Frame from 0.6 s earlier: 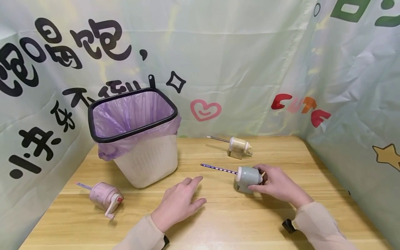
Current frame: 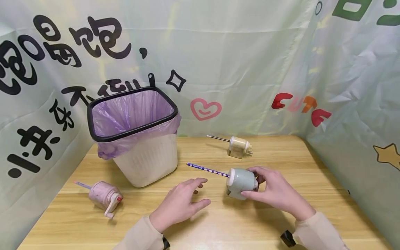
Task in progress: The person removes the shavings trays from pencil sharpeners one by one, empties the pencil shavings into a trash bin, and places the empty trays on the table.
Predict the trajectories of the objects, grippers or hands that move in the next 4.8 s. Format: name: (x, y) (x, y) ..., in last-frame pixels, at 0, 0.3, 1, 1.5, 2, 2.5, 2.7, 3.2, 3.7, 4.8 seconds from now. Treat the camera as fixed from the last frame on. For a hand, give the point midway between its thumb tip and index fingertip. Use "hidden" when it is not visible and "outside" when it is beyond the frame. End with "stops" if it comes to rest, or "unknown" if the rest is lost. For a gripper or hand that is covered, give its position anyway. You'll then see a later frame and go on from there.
gray-blue pencil sharpener with blue pencil: (241, 183) (237, 185) (227, 188) (224, 190) (223, 187) stops
left hand: (212, 191) (216, 193) (218, 195) (219, 195) (219, 192) (217, 189) stops
right hand: (246, 185) (241, 187) (231, 190) (228, 192) (227, 187) (229, 183) stops

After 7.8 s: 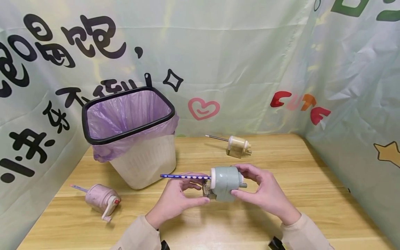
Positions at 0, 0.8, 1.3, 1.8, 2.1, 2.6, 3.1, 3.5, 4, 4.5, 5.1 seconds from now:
gray-blue pencil sharpener with blue pencil: (226, 182) (232, 178) (234, 176) (236, 173) (238, 173) (239, 175) (241, 178) (242, 181) (243, 184) (245, 187) (246, 189)
clear plastic shavings tray: (210, 190) (210, 185) (210, 184) (209, 182) (209, 182) (207, 181) (207, 180) (206, 178) (205, 177) stops
left hand: (212, 190) (208, 188) (208, 185) (206, 185) (206, 184) (205, 183) (204, 182) (203, 181) (202, 179) stops
right hand: (236, 181) (240, 177) (242, 175) (244, 173) (245, 172) (246, 175) (249, 178) (251, 182) (252, 184) (255, 188) (256, 192)

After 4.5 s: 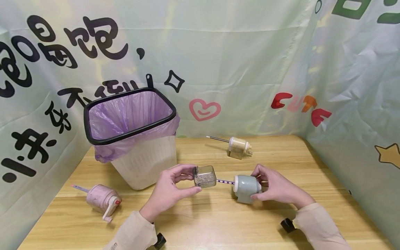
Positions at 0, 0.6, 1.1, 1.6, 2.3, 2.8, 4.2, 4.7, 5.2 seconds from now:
clear plastic shavings tray: (204, 177) (204, 176) (202, 175) (200, 173) (189, 165) (177, 159) (127, 127) (113, 117) (108, 112)
left hand: (202, 179) (201, 179) (200, 178) (197, 176) (185, 168) (171, 162) (120, 130) (107, 122) (101, 116)
right hand: (256, 190) (257, 193) (257, 193) (256, 190) (251, 176) (243, 167) (215, 142) (202, 134) (188, 121)

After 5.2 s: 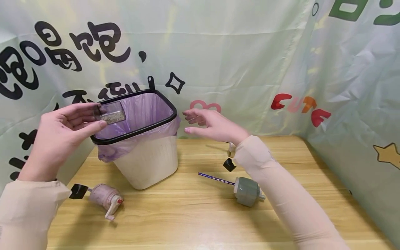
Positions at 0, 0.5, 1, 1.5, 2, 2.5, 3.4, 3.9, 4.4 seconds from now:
clear plastic shavings tray: (111, 113) (111, 110) (110, 111) (112, 112) (113, 111) (117, 113) stops
left hand: (104, 116) (105, 112) (105, 112) (108, 113) (109, 112) (114, 114) (119, 116) stops
right hand: (188, 122) (177, 110) (175, 110) stops

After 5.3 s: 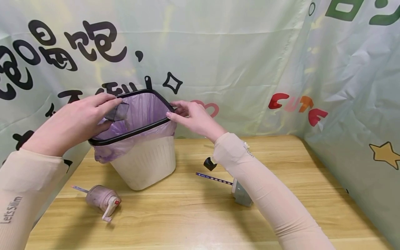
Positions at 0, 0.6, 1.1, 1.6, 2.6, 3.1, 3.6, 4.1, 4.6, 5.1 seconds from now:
clear plastic shavings tray: (117, 111) (118, 111) (117, 108) (116, 108) (116, 110) (119, 107) (129, 113) (148, 127) (164, 140) (178, 154)
left hand: (117, 112) (120, 106) (122, 109) (122, 108) (118, 111) (118, 107) (126, 114) (147, 128) (162, 144) (177, 156)
right hand: (171, 109) (171, 109) (171, 109) (171, 109) (172, 109) (176, 111) (185, 113) (193, 117) (200, 119) (206, 121)

